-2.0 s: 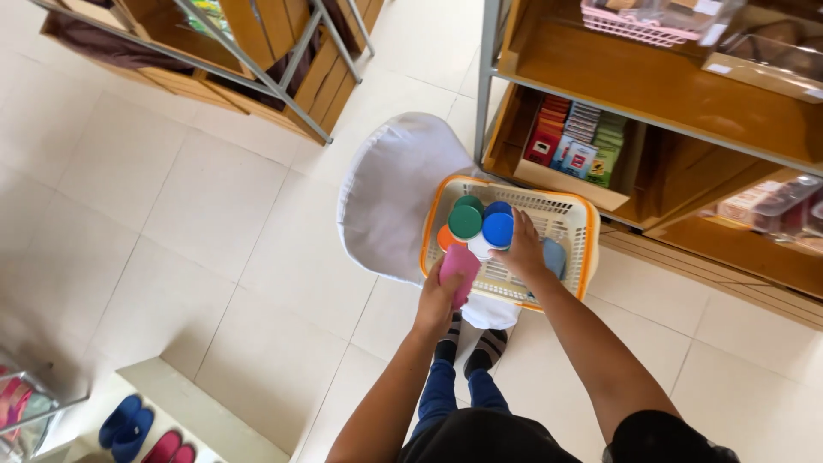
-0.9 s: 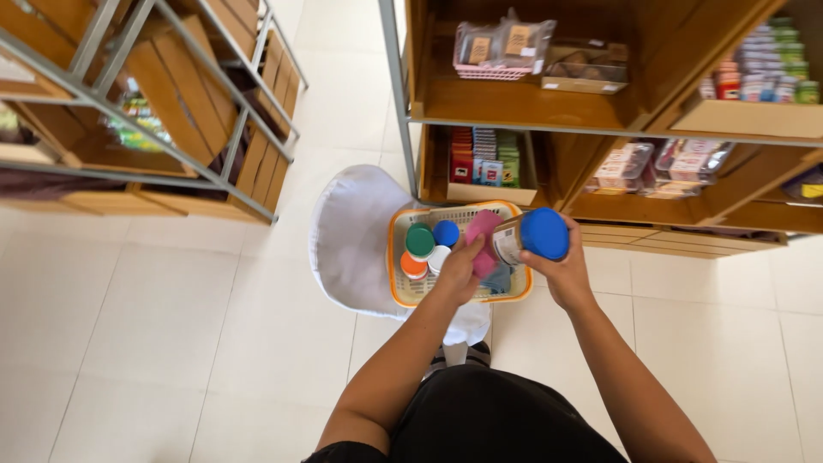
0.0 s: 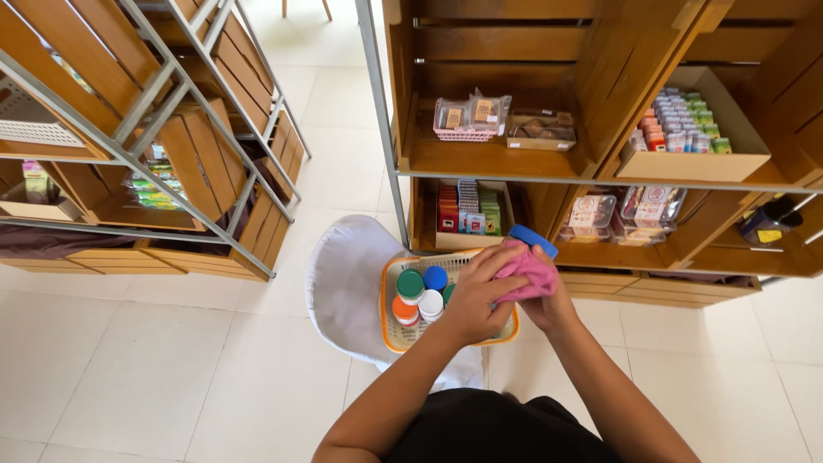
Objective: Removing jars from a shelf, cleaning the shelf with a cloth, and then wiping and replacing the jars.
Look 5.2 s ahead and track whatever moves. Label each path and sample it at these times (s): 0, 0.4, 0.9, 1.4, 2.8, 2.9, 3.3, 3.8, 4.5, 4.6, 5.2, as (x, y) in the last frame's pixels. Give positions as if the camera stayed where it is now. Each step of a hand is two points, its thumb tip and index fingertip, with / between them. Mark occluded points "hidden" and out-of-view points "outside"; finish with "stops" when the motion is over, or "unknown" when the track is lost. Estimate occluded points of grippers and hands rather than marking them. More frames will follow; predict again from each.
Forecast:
pink cloth: (527, 274) (589, 241) (659, 227) (676, 204) (557, 201) (533, 174) (506, 150) (513, 166) (540, 185) (541, 187) (603, 94)
blue-lidded peanut butter jar: (530, 255) (584, 266) (644, 268) (681, 247) (539, 201) (538, 215) (530, 199) (576, 165) (603, 147) (606, 146) (600, 176)
left hand: (509, 294)/(525, 274) (579, 267)/(594, 231) (641, 242)/(667, 222) (663, 237)/(691, 204) (532, 217)/(558, 200) (510, 198)/(533, 171) (503, 176)/(516, 144) (513, 175)/(518, 158) (538, 174)/(550, 168) (540, 175)/(551, 170) (586, 122)/(600, 99)
right hand: (540, 248)/(519, 246) (608, 239)/(567, 238) (680, 243)/(628, 241) (722, 221)/(668, 223) (569, 190)/(540, 185) (567, 189)/(533, 187) (567, 182)/(522, 185) (578, 172)/(576, 152) (577, 171)/(635, 118) (575, 171)/(638, 117) (607, 196)/(603, 151)

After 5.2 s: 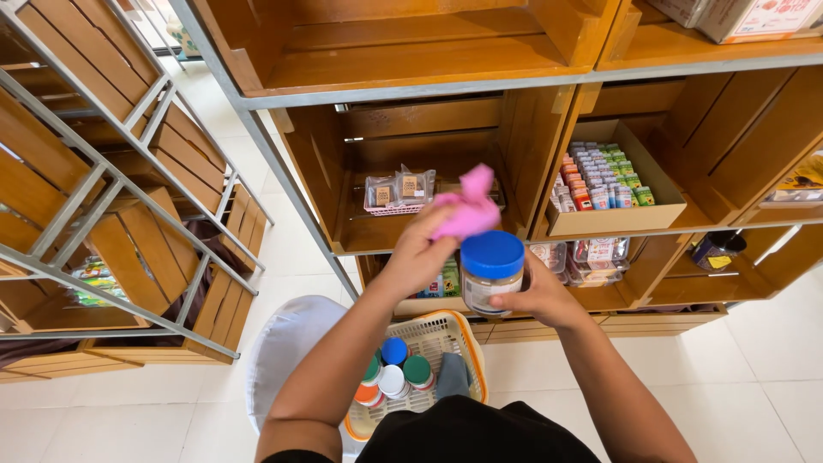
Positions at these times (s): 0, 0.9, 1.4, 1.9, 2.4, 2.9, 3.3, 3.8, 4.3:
pink cloth: (467, 208) (455, 158) outside outside outside (366, 142) (351, 226) (400, 322) (400, 384)
blue-lidded peanut butter jar: (492, 273) (515, 126) outside outside outside outside hidden hidden hidden
left hand: (455, 236)/(465, 213) (450, 143)/(469, 131) outside outside (439, 6)/outside (358, 144)/(367, 125) (333, 219)/(352, 209) (370, 314)/(357, 290) (395, 383)/(396, 361)
right hand: (496, 298)/(496, 244) (505, 165)/(536, 89) outside outside (491, 5)/outside (470, 15)/outside (378, 242)/(378, 222) (402, 323)/(401, 316) (412, 390)/(403, 378)

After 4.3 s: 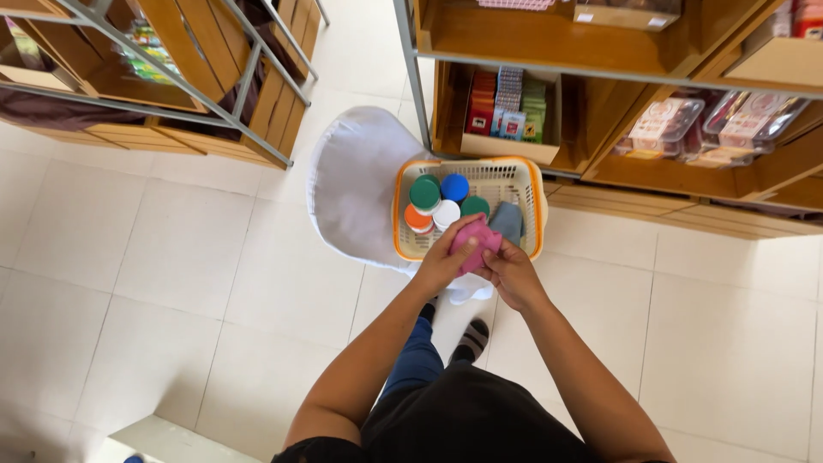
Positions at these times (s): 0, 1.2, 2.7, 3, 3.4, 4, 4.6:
pink cloth: (476, 243) (413, 182) (415, 188) (434, 219) (542, 264) (590, 272) (702, 305)
blue-lidded peanut butter jar: (454, 189) (445, 181) (443, 184) (454, 205) (597, 265) (690, 328) (643, 280)
left hand: (476, 243)/(478, 219) (412, 187)/(411, 165) (411, 165)/(426, 158) (436, 168)/(460, 164) (540, 217)/(571, 223) (578, 261)/(581, 237) (641, 318)/(714, 306)
right hand: (485, 252)/(477, 236) (444, 193)/(452, 170) (440, 200)/(476, 159) (438, 231)/(488, 177) (551, 300)/(667, 235) (656, 357)/(716, 297) (611, 296)/(661, 241)

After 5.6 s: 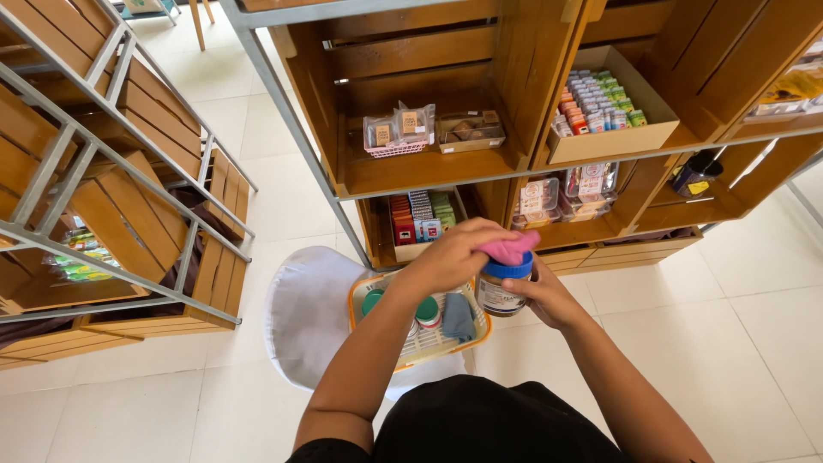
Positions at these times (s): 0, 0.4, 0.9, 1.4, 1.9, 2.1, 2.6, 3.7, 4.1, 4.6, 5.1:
pink cloth: (509, 246) (557, 254) (514, 241) (552, 257) (505, 229) (530, 256) (473, 217) (432, 255) (404, 230) (468, 159) (539, 109)
blue-lidded peanut butter jar: (504, 283) (554, 260) (547, 247) (536, 238) (533, 249) (532, 242) (512, 253) (458, 236) (466, 237) (501, 213) (569, 163)
left hand: (477, 253)/(512, 236) (523, 270)/(565, 251) (499, 267)/(520, 235) (526, 275)/(557, 256) (491, 252)/(510, 220) (504, 274)/(534, 254) (464, 246)/(474, 211) (429, 250)/(445, 241) (398, 236)/(405, 219) (458, 184)/(466, 153) (524, 128)/(538, 99)
right hand: (507, 283)/(508, 248) (567, 240)/(535, 235) (570, 222)/(533, 223) (571, 224)/(526, 228) (560, 220)/(518, 226) (566, 221)/(520, 221) (543, 225)/(502, 232) (450, 247)/(474, 212) (446, 253)/(481, 211) (522, 207)/(493, 193) (588, 167)/(546, 153)

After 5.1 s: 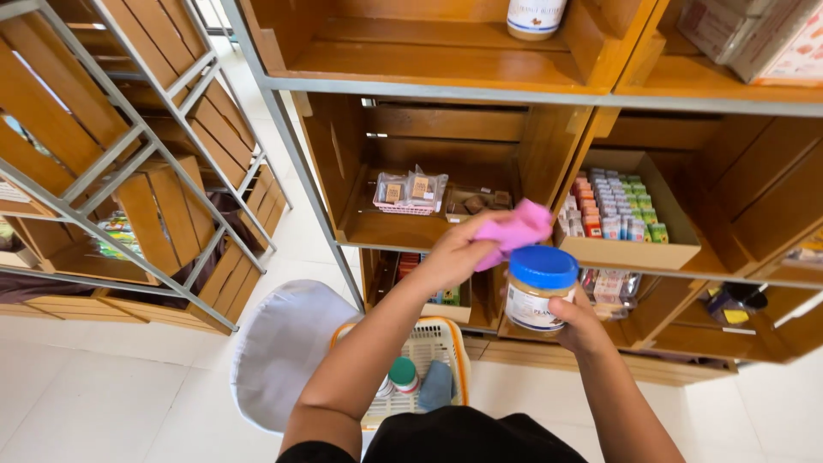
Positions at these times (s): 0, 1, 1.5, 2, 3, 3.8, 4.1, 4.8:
pink cloth: (513, 231) (481, 203) (430, 185) outside outside (369, 149) (375, 259) (377, 401)
blue-lidded peanut butter jar: (540, 289) (514, 237) (477, 188) outside outside hidden hidden hidden
left hand: (495, 246)/(514, 222) (483, 233)/(490, 193) (412, 178)/(444, 177) outside outside (355, 159)/(370, 139) (361, 257)/(371, 251) (375, 424)/(368, 368)
right hand: (552, 303)/(524, 270) (511, 254)/(515, 216) (457, 230)/(509, 150) outside outside (427, 154)/(435, 104) (378, 274)/(382, 255) (392, 406)/(388, 394)

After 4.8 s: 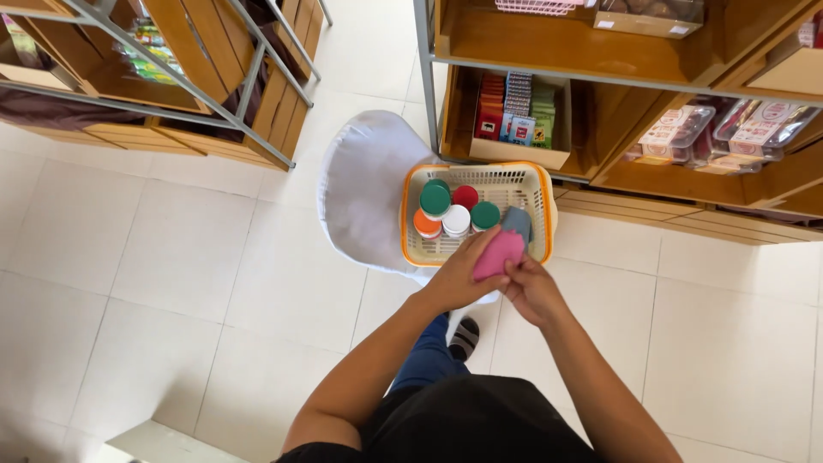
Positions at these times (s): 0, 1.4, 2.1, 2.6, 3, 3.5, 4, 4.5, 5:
pink cloth: (499, 255) (368, 230) (428, 206) (450, 204) (595, 314) (700, 293) (705, 330) (629, 266) (597, 168)
green-lidded jar: (435, 199) (425, 201) (402, 235) (489, 257) (567, 305) (649, 341) (668, 321) (671, 264) (696, 187)
left hand: (507, 281)/(499, 222) (368, 231)/(373, 215) (413, 189)/(441, 200) (423, 216)/(438, 172) (561, 318)/(593, 302) (677, 309)/(692, 273) (659, 334)/(712, 344) (596, 288)/(634, 270) (594, 175)/(604, 141)
right hand: (509, 258)/(501, 245) (416, 209)/(451, 192) (383, 256)/(470, 205) (458, 268)/(515, 228) (539, 300)/(563, 263) (647, 357)/(634, 300) (651, 322)/(669, 274) (691, 263)/(652, 238) (682, 200)/(709, 160)

